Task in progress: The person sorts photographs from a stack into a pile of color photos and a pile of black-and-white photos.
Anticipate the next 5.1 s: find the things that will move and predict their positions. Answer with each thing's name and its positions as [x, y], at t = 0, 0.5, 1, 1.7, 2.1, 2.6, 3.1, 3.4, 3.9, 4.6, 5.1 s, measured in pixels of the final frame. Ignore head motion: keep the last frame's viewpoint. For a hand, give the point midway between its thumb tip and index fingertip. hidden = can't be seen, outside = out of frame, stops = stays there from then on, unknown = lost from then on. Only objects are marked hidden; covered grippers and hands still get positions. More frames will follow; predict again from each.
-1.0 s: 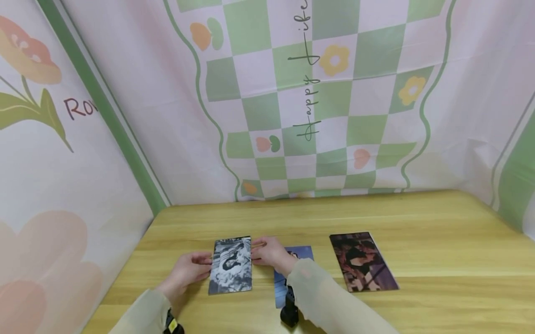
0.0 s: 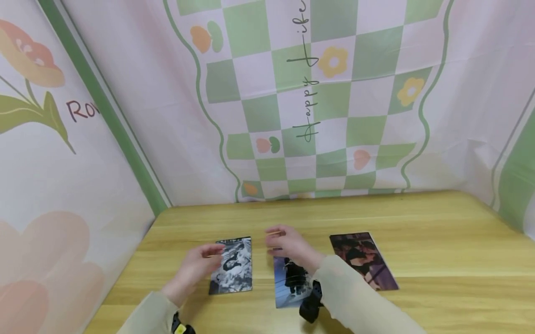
blue color photo of a woman in a dark dress: [295, 276] [295, 276] [295, 276] [295, 276] [295, 276] [296, 274] [294, 270] [297, 270] [304, 270] [331, 265] [352, 260]
left hand: [235, 253] [253, 253] [272, 256] [279, 263] [282, 265] [280, 264] [280, 264] [283, 265] [294, 263] [319, 259] [339, 255]
right hand: [278, 236] [297, 237] [309, 242] [330, 252] [329, 257] [327, 257] [325, 257] [326, 259] [334, 258] [361, 254] [379, 249]

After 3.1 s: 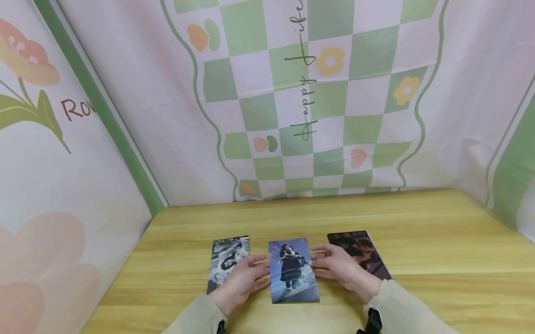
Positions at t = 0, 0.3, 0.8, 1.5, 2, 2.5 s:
blue color photo of a woman in a dark dress: [292, 269] [295, 268] [302, 268] [329, 263] [349, 258] [357, 259]
left hand: [278, 263] [281, 263] [292, 262] [316, 257] [337, 253] [342, 253]
right hand: [323, 256] [324, 257] [332, 256] [359, 252] [376, 247] [385, 249]

